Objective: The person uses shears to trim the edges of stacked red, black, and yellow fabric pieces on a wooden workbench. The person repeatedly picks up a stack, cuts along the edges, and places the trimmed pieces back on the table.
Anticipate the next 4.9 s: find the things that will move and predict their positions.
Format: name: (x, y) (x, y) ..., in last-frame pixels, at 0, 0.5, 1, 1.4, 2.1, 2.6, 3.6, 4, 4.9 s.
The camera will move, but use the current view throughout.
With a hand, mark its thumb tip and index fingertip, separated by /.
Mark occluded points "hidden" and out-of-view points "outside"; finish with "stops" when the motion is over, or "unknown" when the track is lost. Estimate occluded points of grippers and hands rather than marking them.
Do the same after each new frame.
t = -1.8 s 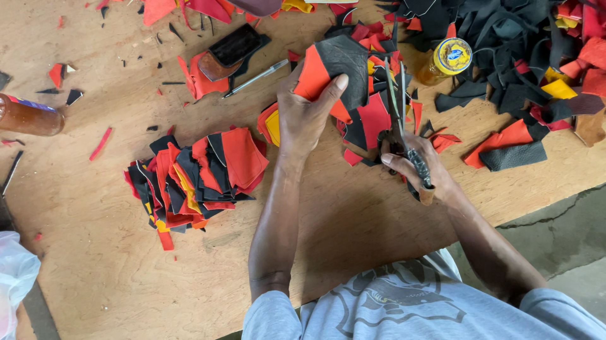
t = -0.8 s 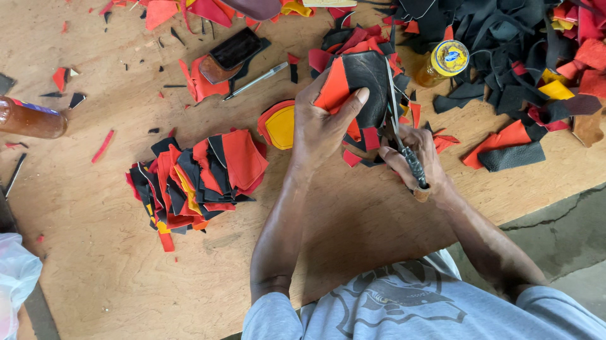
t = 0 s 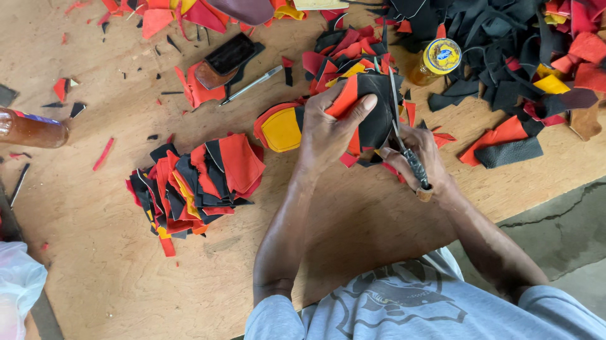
large metal shears: (400, 138) (411, 147) (425, 134) (408, 137) (392, 137) (393, 133) (399, 139) (405, 135) (416, 134)
black leather piece with orange triangle: (364, 109) (381, 126) (388, 98) (342, 66) (343, 85) (345, 88) (357, 125) (363, 112) (368, 117)
left hand: (375, 99)/(373, 92) (395, 121)/(383, 98) (370, 104)/(363, 83) (354, 94)/(340, 69) (360, 91)/(354, 78) (365, 93)/(361, 84) (373, 142)/(365, 98) (370, 138)/(371, 95) (368, 123)/(369, 96)
right hand: (387, 153)/(391, 151) (399, 164)/(404, 165) (403, 155)/(403, 155) (387, 159)/(389, 158) (372, 157)/(374, 152) (379, 150)/(382, 150) (389, 163)/(400, 158) (391, 157)/(394, 159) (402, 155)/(405, 156)

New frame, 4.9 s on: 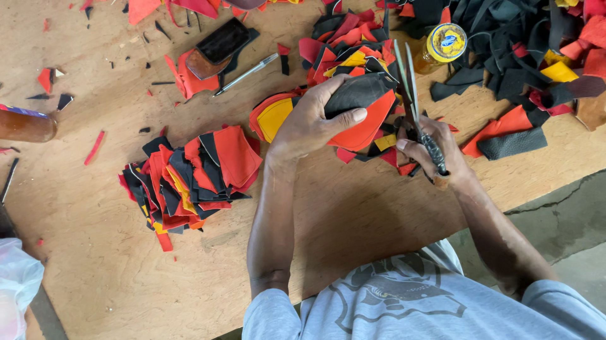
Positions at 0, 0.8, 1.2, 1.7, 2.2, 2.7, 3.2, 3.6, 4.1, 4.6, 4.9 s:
large metal shears: (416, 123) (416, 115) (432, 107) (443, 104) (392, 120) (392, 119) (397, 122) (405, 114) (397, 117) (391, 117) (392, 114)
black leather piece with orange triangle: (363, 110) (297, 120) (275, 126) stops
black leather piece with crimson band: (365, 126) (365, 126) (365, 126) (363, 91) (326, 88) (340, 79) (352, 78) (361, 84) (323, 67) (330, 83) (334, 82)
left hand: (366, 113)/(366, 84) (293, 123)/(284, 85) (365, 130)/(354, 94) (357, 78)/(341, 70) (355, 71)/(354, 61) (360, 74)/(359, 76) (364, 79)/(363, 79) (345, 76)/(345, 63) (342, 79)/(326, 60) (356, 79)/(347, 57) (359, 79)/(352, 57)
right hand: (401, 145)/(405, 146) (400, 140)/(402, 141) (411, 133)/(413, 134) (416, 125)/(417, 125) (377, 138)/(384, 138) (380, 140)/(382, 130) (390, 138)/(392, 144) (391, 138)/(394, 141) (382, 145)/(383, 144) (373, 139)/(375, 134) (374, 134)/(376, 130)

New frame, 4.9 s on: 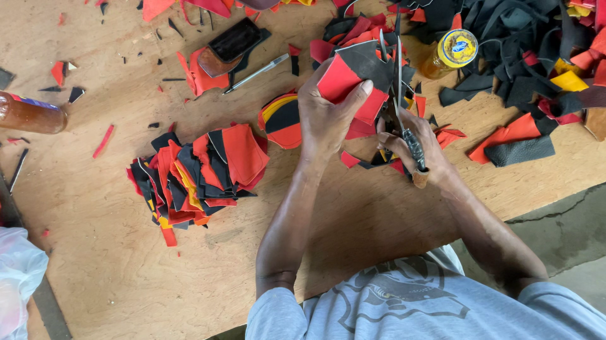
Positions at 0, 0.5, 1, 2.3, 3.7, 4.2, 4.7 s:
large metal shears: (399, 117) (399, 123) (395, 133) (401, 139) (443, 145) (436, 131) (441, 127)
black leather piece with crimson band: (355, 81) (352, 80) (348, 88) (361, 113) (399, 154) (311, 135) (289, 127)
left hand: (368, 82)/(362, 60) (367, 82)/(357, 63) (356, 71)/(348, 63) (378, 99)/(376, 89) (404, 150)/(409, 123) (307, 131)/(311, 112) (361, 123)/(348, 96)
right hand: (380, 137)/(383, 133) (391, 139)/(397, 140) (385, 148)/(394, 152) (393, 155)/(395, 156) (428, 166)/(430, 173) (417, 152)/(424, 159) (423, 145)/(427, 152)

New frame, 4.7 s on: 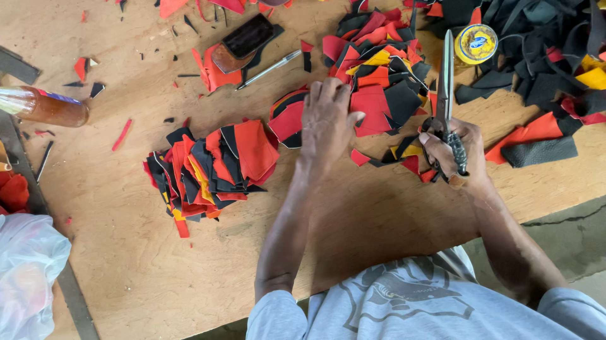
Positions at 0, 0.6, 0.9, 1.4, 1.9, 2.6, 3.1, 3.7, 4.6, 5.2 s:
large metal shears: (443, 118) (469, 103) (473, 92) (448, 81) (398, 124) (392, 117) (395, 123) (402, 113) (403, 115) (416, 115)
red leather piece with black corner: (383, 108) (395, 117) (391, 110) (363, 41) (311, 19) (321, 21) (329, 27) (340, 36) (345, 44) (374, 50)
left hand: (362, 114)/(349, 86) (385, 108)/(369, 104) (378, 82)/(368, 78) (375, 57)/(378, 43) (347, 38)/(348, 34) (358, 46)/(351, 44) (362, 54)/(355, 51) (372, 62)/(363, 51) (376, 61)/(372, 52) (394, 71)/(391, 58)
right hand: (425, 137)/(428, 144) (435, 121)/(441, 126) (420, 125)/(440, 120) (411, 109)/(414, 106) (381, 148)/(385, 142) (374, 135)/(380, 135) (383, 139)/(386, 145) (389, 129)/(390, 134) (389, 125)/(394, 131) (404, 129)/(409, 133)

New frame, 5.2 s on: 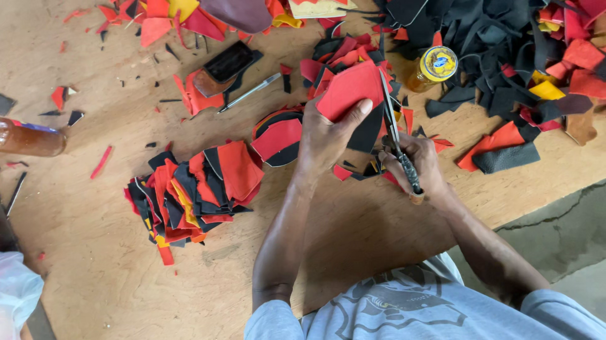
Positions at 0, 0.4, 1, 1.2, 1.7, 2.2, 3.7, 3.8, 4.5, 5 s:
large metal shears: (396, 142) (411, 151) (408, 148) (396, 152) (389, 147) (397, 149) (404, 152) (404, 152) (404, 163) (411, 168)
red leather piece with black corner: (355, 99) (385, 116) (356, 84) (343, 83) (357, 92) (362, 94) (372, 130) (374, 131) (361, 144) (373, 154)
left hand: (372, 105)/(368, 93) (389, 119)/(387, 108) (347, 96)/(337, 88) (342, 96)/(335, 80) (370, 103)/(359, 93) (372, 106)/(365, 97) (374, 115)/(375, 105) (375, 117)/(375, 107) (367, 129)/(365, 121) (380, 134)/(372, 135)
right hand: (386, 156)/(391, 159) (403, 166)/(401, 170) (391, 169)/(392, 166) (382, 173)/(384, 170) (374, 167)/(378, 161) (384, 164)/(385, 171) (391, 169)/(395, 162) (390, 169)/(397, 165) (403, 178)/(405, 178) (402, 184)/(406, 182)

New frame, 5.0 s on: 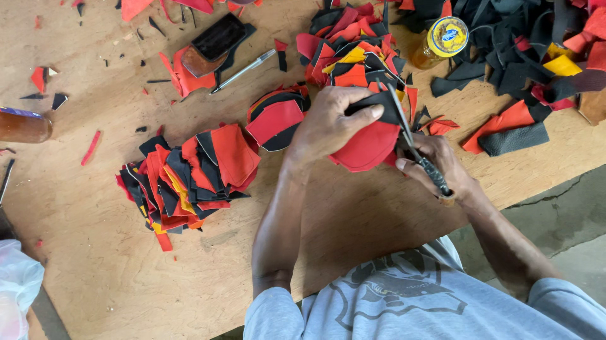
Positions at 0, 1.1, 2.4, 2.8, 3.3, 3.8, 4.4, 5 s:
large metal shears: (412, 146) (450, 132) (434, 101) (446, 101) (455, 87) (468, 74) (407, 109) (390, 120)
red leather piece with black corner: (369, 134) (397, 141) (270, 129) stops
half orange, half black leather piece: (371, 103) (371, 103) (371, 103) (371, 103) (366, 90) (365, 83) (336, 69) (338, 71)
left hand: (380, 111)/(371, 111) (397, 134)/(403, 118) (387, 164)/(388, 130) (358, 120)/(353, 94) (357, 91)/(346, 77) (351, 78)/(346, 62) (356, 76)/(351, 62) (360, 77)/(356, 66)
right hand: (402, 163)/(406, 162) (428, 150)/(432, 161) (411, 122)/(415, 127) (421, 123)/(425, 125) (409, 116)/(425, 119) (404, 108)/(421, 100) (384, 133)/(386, 135) (375, 141)/(379, 139)

